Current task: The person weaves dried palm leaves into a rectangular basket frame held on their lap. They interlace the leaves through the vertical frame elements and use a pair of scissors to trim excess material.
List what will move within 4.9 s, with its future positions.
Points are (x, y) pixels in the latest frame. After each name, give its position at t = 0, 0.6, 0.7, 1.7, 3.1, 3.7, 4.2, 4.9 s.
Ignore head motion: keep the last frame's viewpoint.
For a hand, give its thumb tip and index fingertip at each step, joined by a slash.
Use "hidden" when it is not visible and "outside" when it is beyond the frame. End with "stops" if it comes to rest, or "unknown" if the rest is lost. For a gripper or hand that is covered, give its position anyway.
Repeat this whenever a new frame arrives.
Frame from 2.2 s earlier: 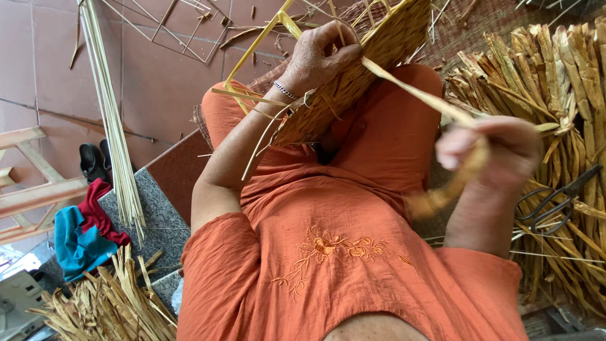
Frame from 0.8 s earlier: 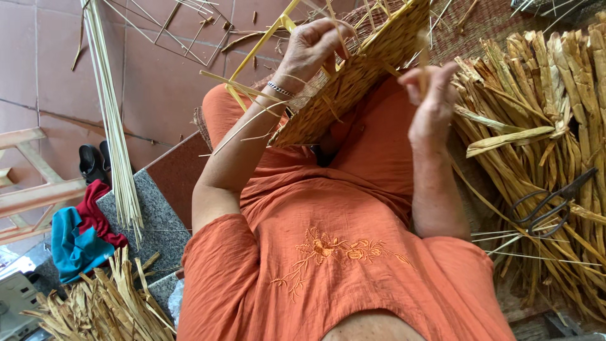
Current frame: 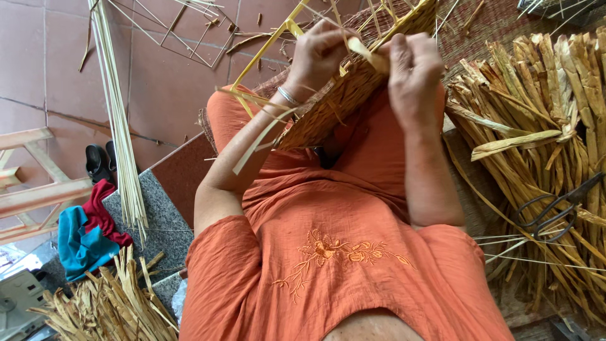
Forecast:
long dried palm leaf strip: (371, 57) (373, 76) (378, 77) (365, 90) (450, 82) (415, 68) (414, 60) (453, 96)
left hand: (351, 43)/(357, 32) (350, 55)/(354, 46) (351, 48)/(355, 43) (366, 49)/(366, 40) (350, 56)/(362, 50) (359, 79)/(370, 48) (368, 52)/(364, 54) (369, 60)/(368, 55)
right hand: (392, 42)/(389, 53) (388, 37)/outside (375, 55)/outside (375, 56)/(438, 5) (531, 109)/(518, 104) (403, 69)/(408, 65) (405, 61)/(424, 68) (505, 108)/(499, 105)

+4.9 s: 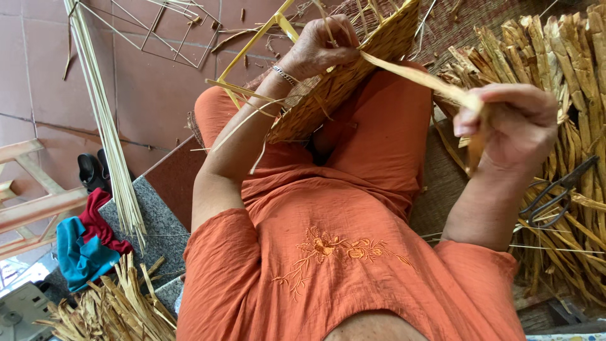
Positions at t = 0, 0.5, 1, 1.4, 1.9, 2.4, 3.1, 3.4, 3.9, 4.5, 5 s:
long dried palm leaf strip: (440, 87) (420, 117) (387, 59) (376, 51) (348, 83) (342, 91) (372, 79) (436, 79) (408, 63) (406, 69) (470, 60)
left hand: (357, 54)/(356, 49) (326, 2)/(349, 1) (354, 38)/(344, 7) (354, 34)/(350, 19) (358, 41)/(361, 27) (359, 47)/(363, 36) (359, 48)/(364, 42) (353, 48)/(366, 40) (362, 58)/(363, 42) (363, 59)/(364, 54) (342, 53)/(367, 16)
right hand: (493, 97)/(486, 94) (452, 87)/(446, 102) (403, 66)/(405, 92) (389, 52)/(387, 75) (370, 56)/(426, 11) (367, 54)/(425, 13) (409, 68)/(406, 74) (516, 121)/(507, 118) (400, 62)/(406, 58) (413, 65)/(420, 83) (524, 87)/(522, 68)

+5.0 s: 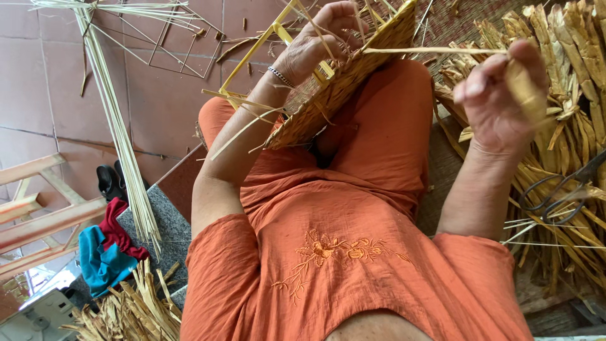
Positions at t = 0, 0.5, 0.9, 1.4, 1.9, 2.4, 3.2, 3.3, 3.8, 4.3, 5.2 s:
long dried palm leaf strip: (464, 51) (392, 61) (377, 52) (356, 47) (357, 51) (360, 55) (462, 65) (457, 63) (418, 49) (499, 58) (380, 27)
left hand: (334, 53)/(357, 14) (361, 36)/(363, 20) (367, 35)/(369, 21) (365, 30)/(363, 25) (373, 38)/(372, 29) (372, 36)/(372, 24) (352, 48)/(377, 33) (355, 47)/(379, 34) (371, 46)/(373, 42) (362, 24)/(375, 14) (366, 25)/(367, 23)
right hand: (522, 76)/(518, 57) (406, 76)/(406, 98) (391, 51)/(383, 76) (376, 48)/outside (385, 51)/(424, 3) (376, 43)/(385, 46) (554, 91)/(549, 80) (527, 85)/(528, 57) (411, 46)/(419, 51) (534, 64)/(514, 56) (425, 13)/(421, 21)

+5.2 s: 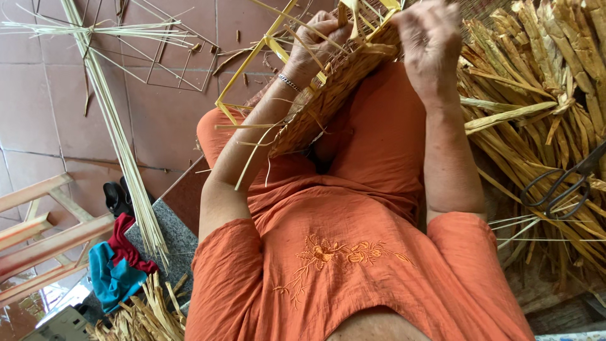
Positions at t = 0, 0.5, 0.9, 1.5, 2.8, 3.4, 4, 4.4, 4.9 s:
rectangular woven basket with yellow frame: (323, 78) (324, 79) (321, 78) (323, 76) (324, 79) (325, 83) (317, 76) (309, 61) (285, 64)
long dried palm leaf strip: (360, 33) (335, 58) (344, 53) (345, 50) (456, 67) (395, 53) (401, 37) (393, 37) (374, 81)
left hand: (348, 32)/(349, 30) (353, 41)/(347, 24) (360, 45)/(355, 39) (359, 39)/(357, 35) (343, 53)/(360, 38) (332, 70)/(359, 42) (257, 164)/(251, 145) (243, 107)/(233, 94) (255, 108)/(249, 119)
right hand: (397, 18)/(396, 25) (371, 46)/(374, 44) (367, 47)/(371, 46) (363, 50)/(368, 44) (555, 89)/(551, 81) (384, 54)/(398, 62) (385, 36)/(394, 48) (394, 35)/(392, 42) (350, 79)/(357, 82)

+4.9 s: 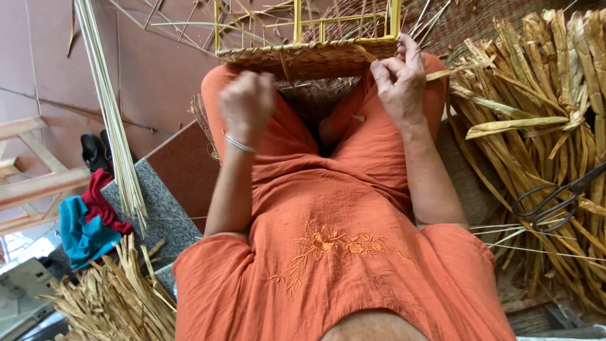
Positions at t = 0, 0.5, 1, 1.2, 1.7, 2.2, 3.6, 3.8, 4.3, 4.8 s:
long dried palm leaf strip: (398, 71) (389, 94) (422, 95) (442, 86) (385, 92) (380, 65) (392, 50) (391, 53) (366, 96) (382, 120)
left hand: (268, 80)/(259, 92) (342, 51)/(352, 39) (348, 50)/(360, 27) (352, 34)/(365, 23) (371, 45)/(365, 19) (377, 42)/(379, 25) (377, 47)/(375, 35) (380, 43)/(387, 28) (359, 49)/(374, 1) (369, 53)/(365, 48)
right hand: (373, 65)/(380, 69) (376, 87)/(386, 101) (432, 94)/(426, 85) (472, 105)/(462, 83) (405, 55)/(399, 78) (391, 56)/(381, 62) (369, 51)/(405, 51) (366, 50)/(391, 54) (362, 143)/(367, 144) (391, 125)/(394, 117)

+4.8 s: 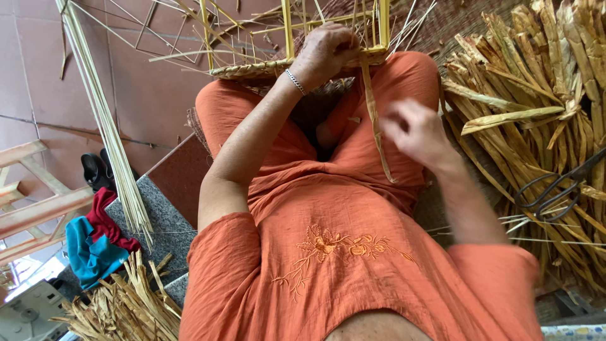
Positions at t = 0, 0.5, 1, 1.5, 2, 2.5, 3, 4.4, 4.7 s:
long dried palm leaf strip: (374, 118) (385, 114) (417, 74) (372, 61) (362, 29) (368, 37) (362, 41) (385, 66) (397, 65)
left hand: (357, 52)/(352, 48) (358, 52)/(353, 46) (344, 28)/(354, 22) (362, 46)/outside (348, 23)/(355, 11) (374, 28)/(375, 28) (370, 39)/(375, 34) (376, 44)/(377, 38) (369, 30)/(370, 39)
right hand: (383, 123)/(386, 115) (376, 81)/(376, 91) (424, 74)/(422, 60) (389, 66)/(388, 85) (394, 44)/(400, 35) (375, 50)/(394, 43) (374, 55)/(384, 58) (390, 64)/(393, 79) (402, 62)/(407, 77)

